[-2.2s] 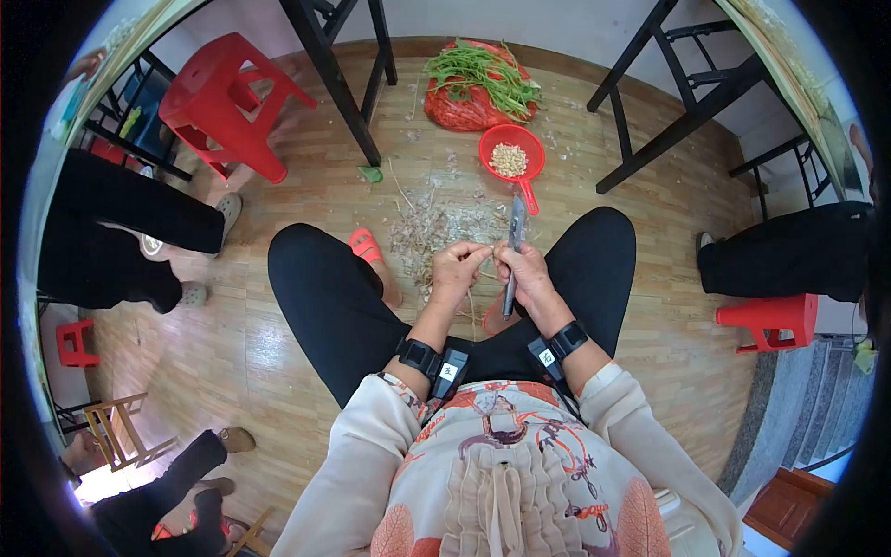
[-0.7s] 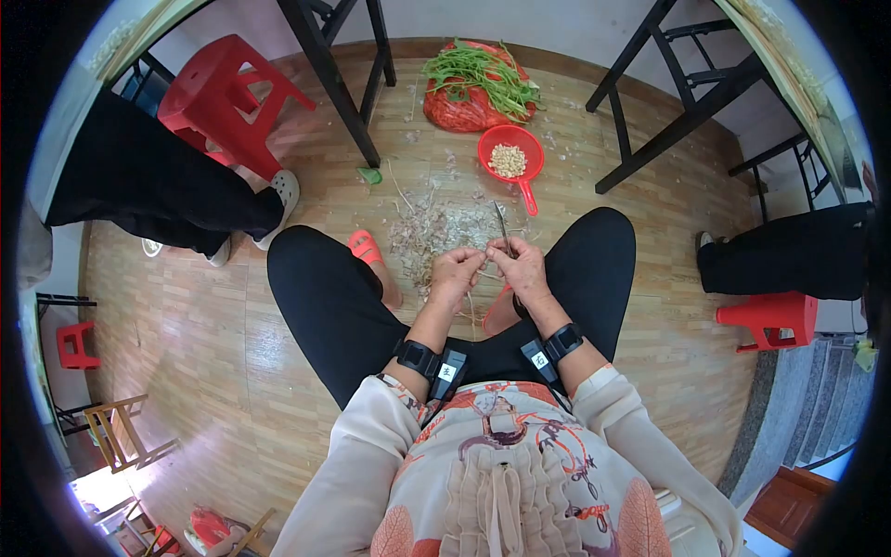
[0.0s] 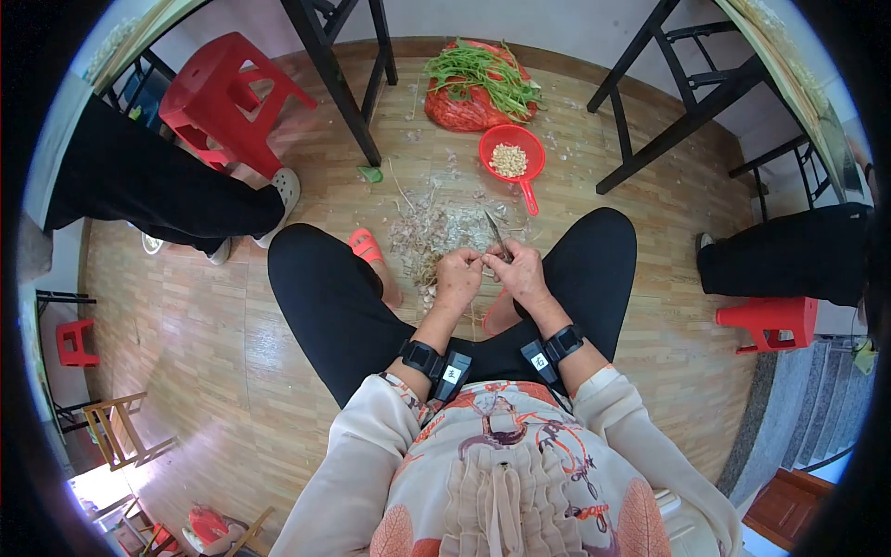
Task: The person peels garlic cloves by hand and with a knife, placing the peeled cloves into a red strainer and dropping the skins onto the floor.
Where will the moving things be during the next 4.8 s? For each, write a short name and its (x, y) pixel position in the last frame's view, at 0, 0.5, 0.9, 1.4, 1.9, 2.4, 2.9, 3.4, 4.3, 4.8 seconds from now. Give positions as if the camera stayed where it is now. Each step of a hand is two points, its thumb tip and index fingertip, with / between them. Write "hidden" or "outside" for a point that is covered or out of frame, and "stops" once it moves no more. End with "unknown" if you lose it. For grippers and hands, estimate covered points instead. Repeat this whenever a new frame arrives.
small metal knife: (505, 255) (512, 252) (513, 252) (516, 256) (530, 228) (531, 241) (512, 256) (495, 262) (486, 258) (484, 258)
garlic clove: (482, 258) (484, 259) (484, 254) (491, 253) (517, 202) hidden hidden hidden hidden hidden
left hand: (480, 259)/(479, 260) (482, 258)/(483, 264) (478, 255)/(481, 257) (486, 255)/(488, 257) (463, 246)/(470, 248) (465, 244)/(470, 236) (474, 245)/(477, 251) (466, 246)/(474, 247) (469, 251)/(472, 256) (471, 252)/(476, 257)
right hand: (488, 256)/(492, 254) (492, 252)/(492, 253) (493, 250)/(493, 247) (497, 247)/(496, 247) (522, 199)/(519, 204) (518, 217)/(513, 216) (490, 256)/(490, 249) (495, 252)/(485, 253) (483, 265)/(484, 244) (481, 266)/(480, 248)

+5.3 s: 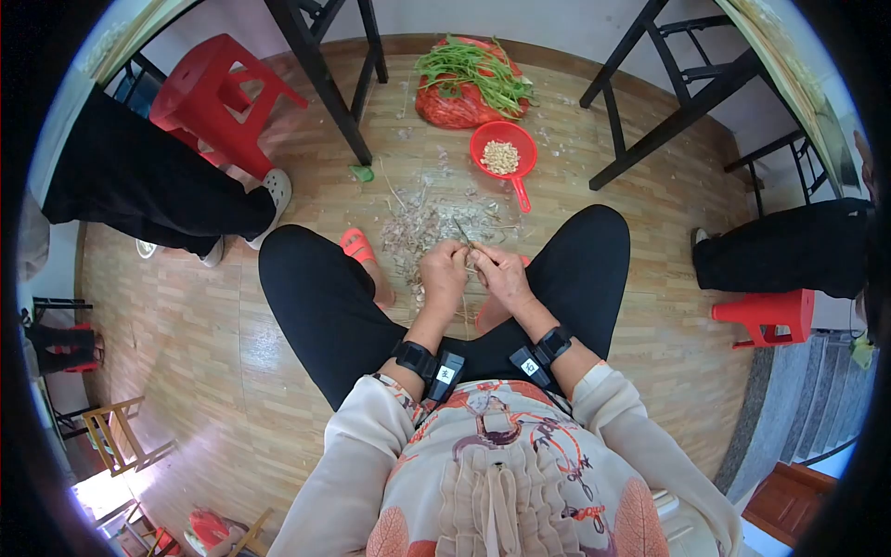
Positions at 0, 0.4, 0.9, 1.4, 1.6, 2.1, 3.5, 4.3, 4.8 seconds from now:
small metal knife: (476, 253) (489, 267) (501, 264) (501, 261) (502, 260) (500, 261) (499, 251) (486, 266) (502, 258)
garlic clove: (466, 249) (471, 246) (474, 246) (479, 248) (481, 248) (480, 249) (474, 245) (469, 266) (480, 265)
left hand: (462, 246)/(461, 248) (464, 243)/(469, 245) (469, 248)/(471, 243) (473, 251)/(475, 247) (476, 254)/(477, 250) (473, 250)/(477, 246) (470, 245)/(469, 245) (462, 261)/(464, 266) (473, 258)/(472, 267)
right hand: (472, 256)/(470, 243) (485, 244)/(478, 256) (484, 245)/(481, 244) (484, 250)/(485, 251) (486, 250)/(486, 252) (487, 249)/(487, 251) (484, 249)/(486, 245) (478, 272)/(484, 261) (485, 272)/(488, 267)

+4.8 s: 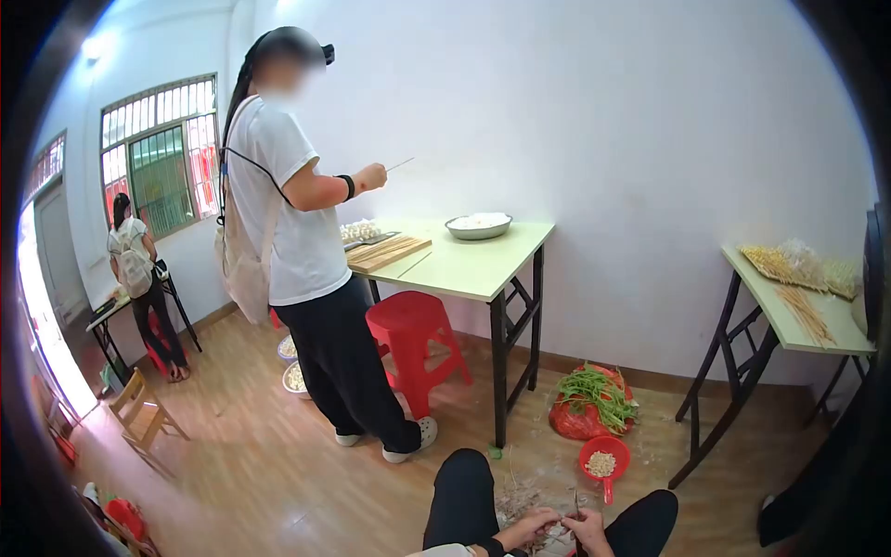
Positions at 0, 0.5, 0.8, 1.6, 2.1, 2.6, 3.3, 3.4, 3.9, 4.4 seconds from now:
small metal knife: (578, 515) (584, 520) (580, 522) (578, 536) (583, 518) (585, 520) (582, 518) (583, 516) (586, 519) (622, 467)
left hand: (558, 514)/(555, 520) (562, 517)/(559, 521) (558, 516)/(555, 520) (564, 519)/(563, 525) (561, 522)/(559, 527) (565, 519)/(564, 523) (561, 515)/(558, 518) (561, 515)/(559, 517) (559, 510)/(561, 512) (541, 499)/(556, 502)
right hand: (564, 522)/(566, 520) (569, 520)/(570, 521) (568, 517)/(568, 518) (566, 515)/(568, 516) (569, 519)/(572, 521) (571, 516)/(572, 518) (569, 517)/(566, 515) (569, 514)/(566, 514) (582, 506)/(578, 509) (616, 452)/(615, 453)

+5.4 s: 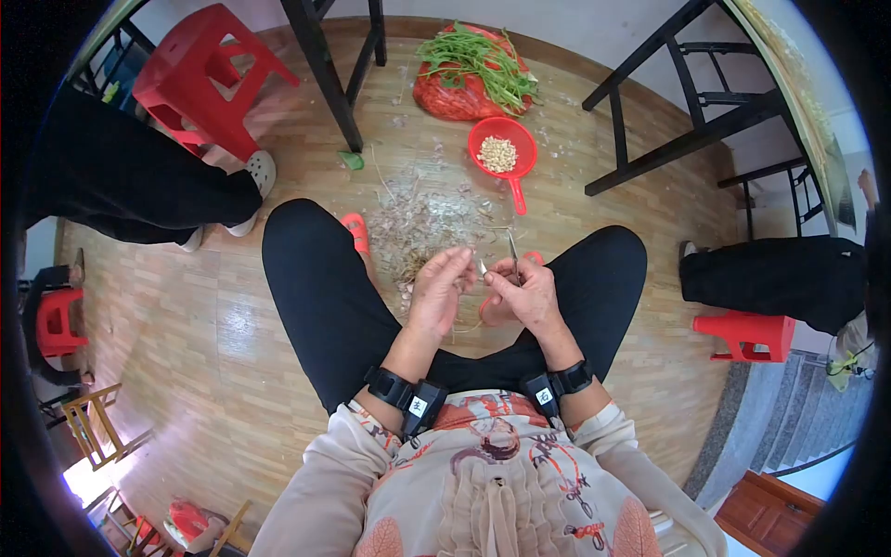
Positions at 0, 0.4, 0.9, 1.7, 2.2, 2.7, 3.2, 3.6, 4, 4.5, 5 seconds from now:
small metal knife: (517, 267) (521, 274) (504, 274) (481, 278) (486, 280) (495, 290) (517, 276) (520, 275) (519, 271) (520, 271) (504, 284)
left hand: (461, 256)/(472, 252) (474, 266)/(478, 263) (463, 264)/(466, 258) (464, 265)/(465, 261) (466, 269)/(466, 265) (474, 271)/(475, 267) (475, 271)/(475, 265) (483, 274)/(484, 267) (482, 278)/(484, 273) (485, 281)/(486, 277) (478, 272)/(478, 270)
right hand: (490, 278)/(491, 274) (493, 272)/(493, 264) (500, 276)/(495, 261) (485, 290)/(481, 261) (490, 288)/(480, 267) (497, 278)/(480, 273) (500, 272)/(495, 281) (497, 275)/(495, 273) (496, 278)/(497, 275) (501, 272)/(497, 276) (508, 274)/(490, 270)

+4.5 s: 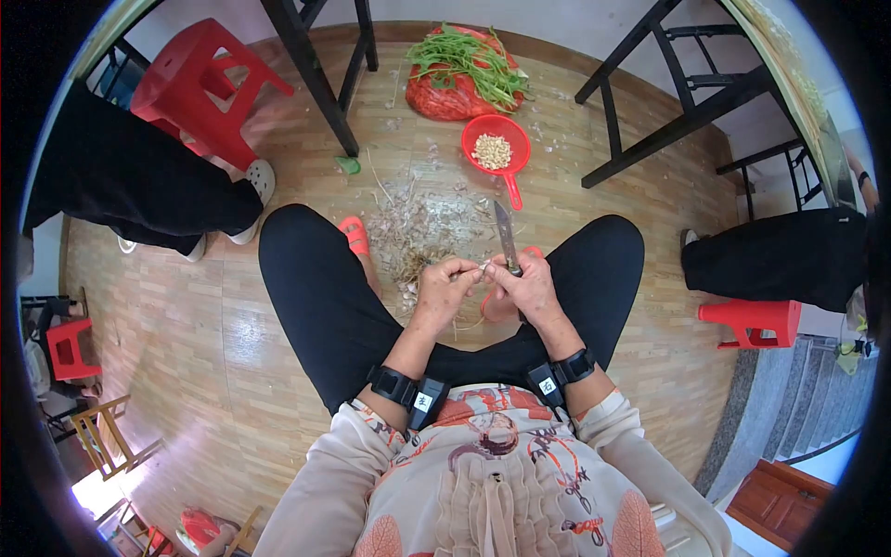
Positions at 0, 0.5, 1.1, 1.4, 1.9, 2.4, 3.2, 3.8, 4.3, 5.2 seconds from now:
small metal knife: (512, 262) (498, 276) (496, 277) (494, 277) (498, 278) (511, 263) (512, 264) (502, 265) stops
right hand: (493, 264)/(490, 268) (500, 265)/(483, 263) (499, 265)/(488, 280) (499, 267)/(487, 278) (500, 262)/(488, 273) (490, 263)/(488, 249) (489, 267)/(490, 269) (482, 268)/(486, 274) (482, 265)/(486, 273) (484, 266)/(479, 265)

